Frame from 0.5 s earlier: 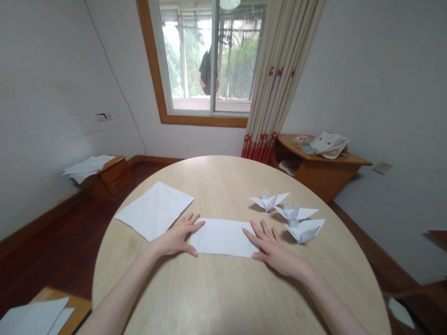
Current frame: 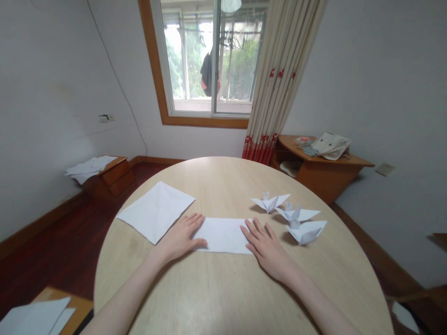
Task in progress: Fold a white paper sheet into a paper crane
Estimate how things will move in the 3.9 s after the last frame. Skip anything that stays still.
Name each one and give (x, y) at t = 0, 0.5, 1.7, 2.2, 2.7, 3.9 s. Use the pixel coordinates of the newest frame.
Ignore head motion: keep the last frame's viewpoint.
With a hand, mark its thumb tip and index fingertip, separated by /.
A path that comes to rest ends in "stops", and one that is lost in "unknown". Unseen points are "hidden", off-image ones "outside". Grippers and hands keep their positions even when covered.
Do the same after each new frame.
white paper sheet: (225, 234) (226, 234) (226, 243) (227, 238) (228, 235) (227, 252)
left hand: (208, 242)/(205, 218) (216, 240)/(218, 220) (223, 264)/(222, 222) (224, 249)/(220, 217) (218, 240)/(220, 218) (205, 231)/(211, 224)
right hand: (248, 242)/(239, 227) (242, 236)/(234, 220) (238, 246)/(234, 223) (247, 237)/(239, 224) (252, 242)/(240, 230) (236, 254)/(225, 242)

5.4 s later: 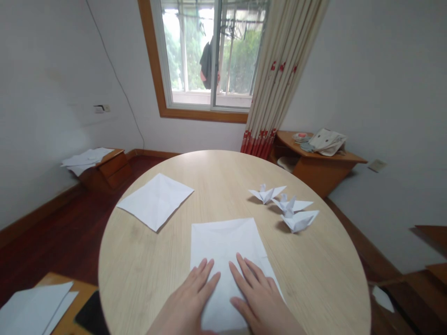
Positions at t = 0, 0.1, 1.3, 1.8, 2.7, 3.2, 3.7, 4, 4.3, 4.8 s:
white paper sheet: (228, 263) (227, 266) (228, 276) (228, 279) (225, 270) (224, 268) (225, 265) (224, 264) (224, 265) (223, 271)
left hand: (209, 333)/(223, 274) (208, 333)/(222, 279) (209, 330)/(211, 293) (201, 311)/(206, 295) (188, 271)/(183, 250) (188, 273)/(197, 253) (204, 286)/(215, 264) (212, 285)/(217, 258) (214, 286)/(216, 256) (215, 290)/(218, 266)
right hand: (234, 296)/(226, 265) (238, 297)/(229, 270) outside/(241, 289) outside/(252, 310) (277, 284)/(267, 261) (268, 287)/(250, 260) (251, 290)/(232, 262) (236, 288)/(228, 260) (231, 293)/(231, 261) (237, 295)/(230, 268)

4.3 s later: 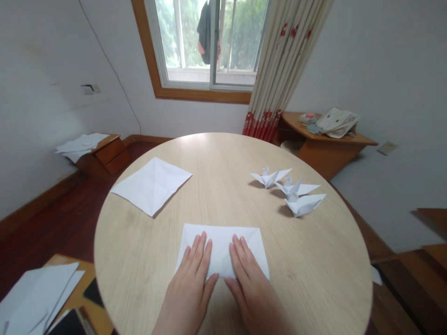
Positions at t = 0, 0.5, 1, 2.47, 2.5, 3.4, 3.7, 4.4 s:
left hand: (212, 270)/(214, 241) (214, 273)/(217, 251) (217, 274)/(216, 253) (177, 265)/(189, 246) (177, 266)/(189, 246) (174, 264)/(181, 232) (176, 264)/(182, 234) (205, 271)/(212, 253)
right hand: (230, 276)/(230, 246) (236, 277)/(229, 251) (232, 278)/(229, 250) (266, 271)/(256, 245) (267, 271)/(256, 245) (268, 270)/(266, 245) (269, 268)/(265, 245) (264, 271)/(261, 247)

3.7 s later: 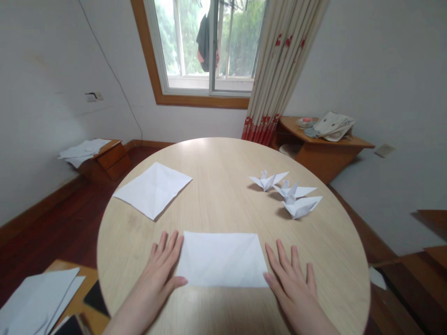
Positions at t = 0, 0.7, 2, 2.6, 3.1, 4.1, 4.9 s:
white paper sheet: (223, 259) (224, 257) (220, 252) (223, 263) (221, 268) stops
left hand: (176, 267)/(183, 236) (205, 273)/(212, 255) (206, 254)/(208, 225) (211, 273)/(212, 270) (204, 284)/(205, 289) (203, 286)/(206, 288) outside/(218, 275)
right hand: (268, 270)/(265, 248) (263, 273)/(260, 249) (268, 284)/(255, 269) (268, 292)/(252, 280) (249, 291)/(229, 278) (260, 303)/(232, 277) (253, 331)/(226, 283)

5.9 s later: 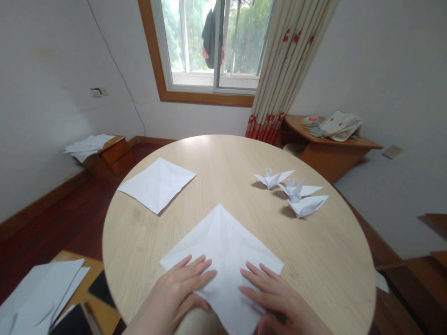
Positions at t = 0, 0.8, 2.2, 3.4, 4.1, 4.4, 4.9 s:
left hand: (209, 303)/(221, 274) (210, 287)/(219, 278) (207, 281)/(226, 263) (210, 275)/(222, 251) (213, 277)/(217, 249) (213, 279)/(214, 247) (208, 274)/(207, 242)
right hand: (258, 317)/(238, 290) (267, 302)/(249, 280) (253, 292)/(236, 272) (231, 282)/(228, 256) (234, 282)/(229, 255) (238, 281)/(235, 253) (259, 275)/(252, 249)

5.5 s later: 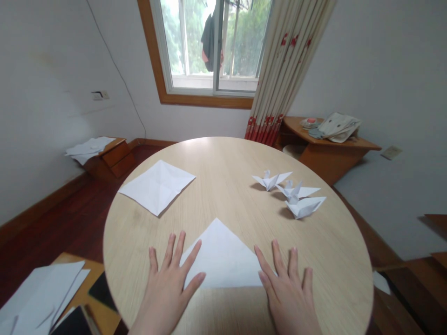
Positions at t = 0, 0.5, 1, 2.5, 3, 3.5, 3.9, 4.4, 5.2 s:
white paper sheet: (220, 259) (219, 258) (220, 258) (221, 259) (222, 254) (219, 243) (225, 246) (233, 258) (226, 252)
left hand: (199, 270)/(200, 242) (199, 270)/(196, 240) (199, 270)/(194, 239) (197, 267)/(203, 245) (186, 265)/(200, 247) (197, 263)/(205, 245) (210, 282)/(221, 266) (226, 310)/(229, 280) (212, 284)/(215, 265)
right hand: (264, 273)/(256, 248) (266, 272)/(258, 248) (284, 271)/(275, 247) (247, 278)/(241, 248) (247, 272)/(247, 244) (259, 273)/(264, 240) (264, 282)/(265, 247) (285, 308)/(272, 271) (264, 296)/(238, 277)

